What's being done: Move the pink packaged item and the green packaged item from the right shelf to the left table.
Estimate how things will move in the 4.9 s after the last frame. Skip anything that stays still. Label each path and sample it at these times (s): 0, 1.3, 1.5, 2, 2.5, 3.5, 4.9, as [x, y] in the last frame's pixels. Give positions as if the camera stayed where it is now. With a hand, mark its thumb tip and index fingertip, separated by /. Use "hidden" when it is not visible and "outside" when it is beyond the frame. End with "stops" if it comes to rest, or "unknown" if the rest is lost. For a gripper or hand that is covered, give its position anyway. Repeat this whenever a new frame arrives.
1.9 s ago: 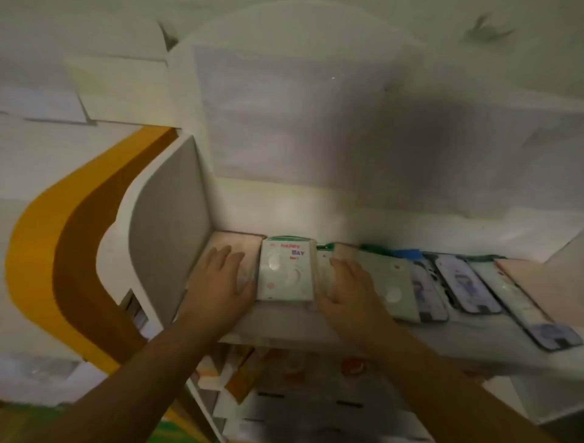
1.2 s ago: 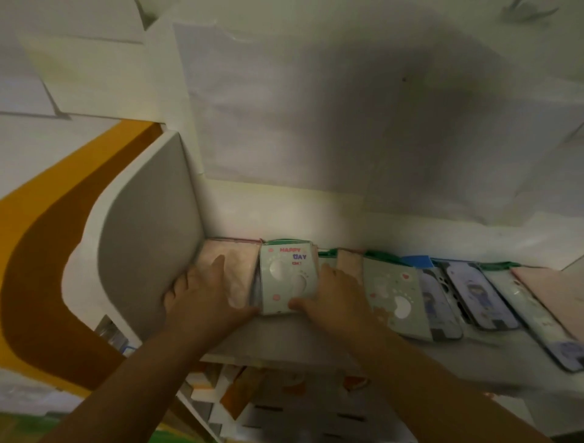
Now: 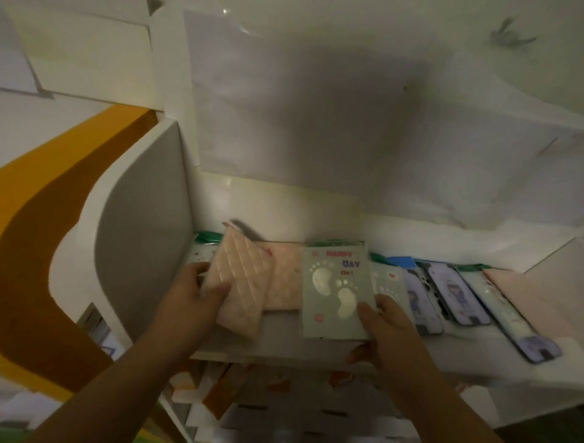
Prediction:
pink quilted packaged mirror: [240, 283] outside outside outside outside outside outside
green Happy Day footprint package: [337, 290] outside outside outside outside outside outside
left hand: [228, 278]/[222, 263] outside outside unknown
right hand: [360, 303]/[353, 298] outside outside outside outside outside outside

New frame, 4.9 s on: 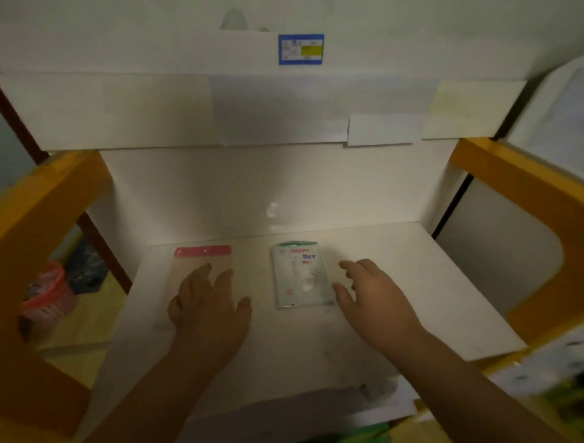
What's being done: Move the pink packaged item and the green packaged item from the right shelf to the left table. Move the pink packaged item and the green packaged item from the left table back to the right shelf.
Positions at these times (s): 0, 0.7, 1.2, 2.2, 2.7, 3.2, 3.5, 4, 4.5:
left hand: [246, 292]/[229, 264] [568, 291]/[558, 237] outside outside outside outside outside outside/[583, 234] outside/[542, 238]
right hand: [334, 282]/[340, 258] outside outside outside outside outside outside outside outside

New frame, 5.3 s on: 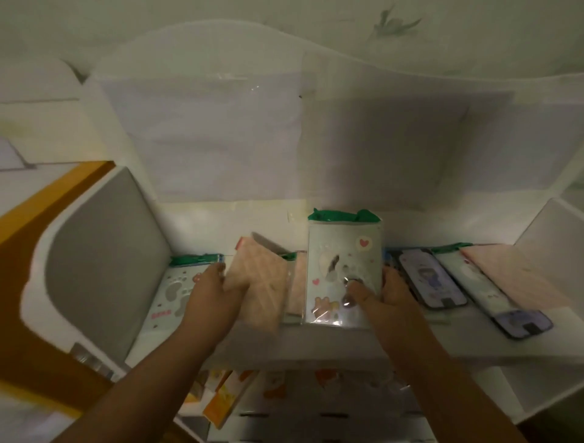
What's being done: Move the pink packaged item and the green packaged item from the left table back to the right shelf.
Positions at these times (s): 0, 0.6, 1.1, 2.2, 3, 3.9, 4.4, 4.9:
pink quilted packaged mirror: [257, 285] [153, 288] outside outside outside outside outside outside
green footprint package with bear and hearts: [343, 270] [270, 282] [31, 364] outside outside outside stops
left hand: [247, 276]/[231, 264] [97, 299]/[112, 296] outside outside outside outside outside outside
right hand: [348, 282]/[356, 276] [292, 295]/[279, 291] [59, 393]/[21, 374] outside outside outside outside outside

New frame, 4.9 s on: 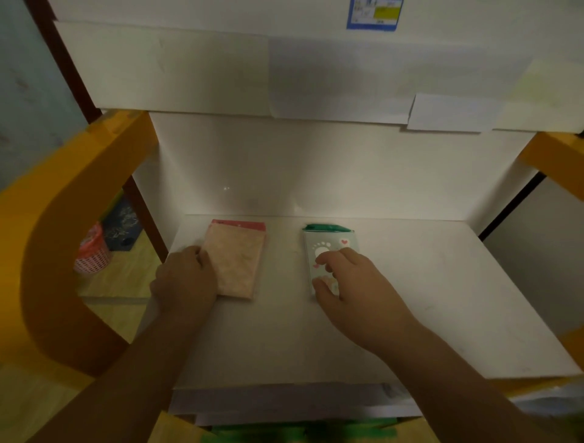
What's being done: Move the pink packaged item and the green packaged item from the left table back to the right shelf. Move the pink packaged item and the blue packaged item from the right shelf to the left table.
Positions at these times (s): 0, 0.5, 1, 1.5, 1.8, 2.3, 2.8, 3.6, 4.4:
left hand: [201, 253]/[196, 250] [279, 266]/[274, 242] [542, 311]/[540, 259] outside outside outside outside outside outside
right hand: [315, 275]/[314, 254] [350, 277]/[349, 255] outside outside outside outside outside outside outside

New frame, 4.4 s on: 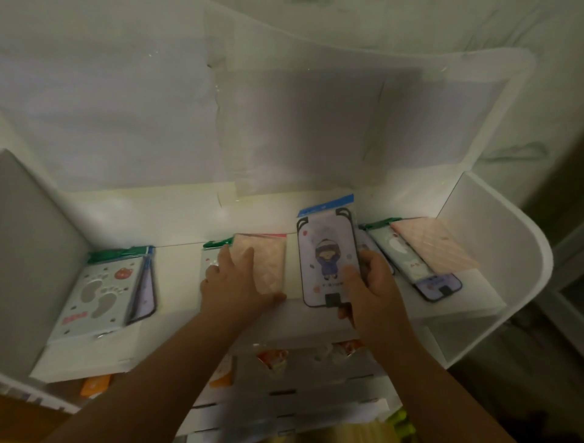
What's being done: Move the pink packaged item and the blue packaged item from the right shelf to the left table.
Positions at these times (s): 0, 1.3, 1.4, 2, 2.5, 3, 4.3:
pink quilted packaged mirror: [261, 266] outside outside outside outside outside outside
blue cartoon character package: [328, 256] [132, 290] [61, 316] outside outside outside outside
left hand: [285, 293]/[248, 246] outside outside unknown
right hand: [343, 264]/[343, 262] [134, 320]/[113, 319] [42, 359]/[5, 362] outside outside outside outside

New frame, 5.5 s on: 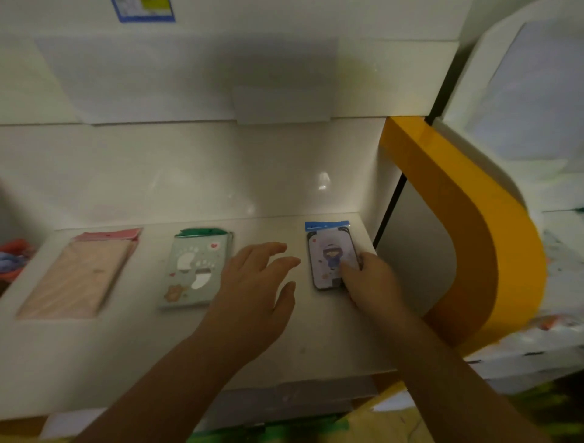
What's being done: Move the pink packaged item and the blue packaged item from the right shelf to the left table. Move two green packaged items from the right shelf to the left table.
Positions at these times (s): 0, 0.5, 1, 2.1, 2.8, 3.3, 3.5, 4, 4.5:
green footprint package with pink bear face: [476, 256] [476, 256] [476, 256] [476, 256] [476, 256] [476, 256] [476, 249] [500, 253] [543, 248]
left hand: [289, 288]/[295, 261] [277, 274]/[272, 240] [318, 308]/[315, 256] outside outside/[582, 255] [532, 276]/[475, 249] [520, 265]/[468, 253] [543, 280]/[481, 256] outside/[516, 257]
right hand: [343, 258]/[345, 261] [336, 282]/[343, 261] [401, 364]/[415, 311] outside outside outside/[579, 248] [579, 271]/[571, 244] [555, 257]/[550, 229] [553, 265]/[560, 224]

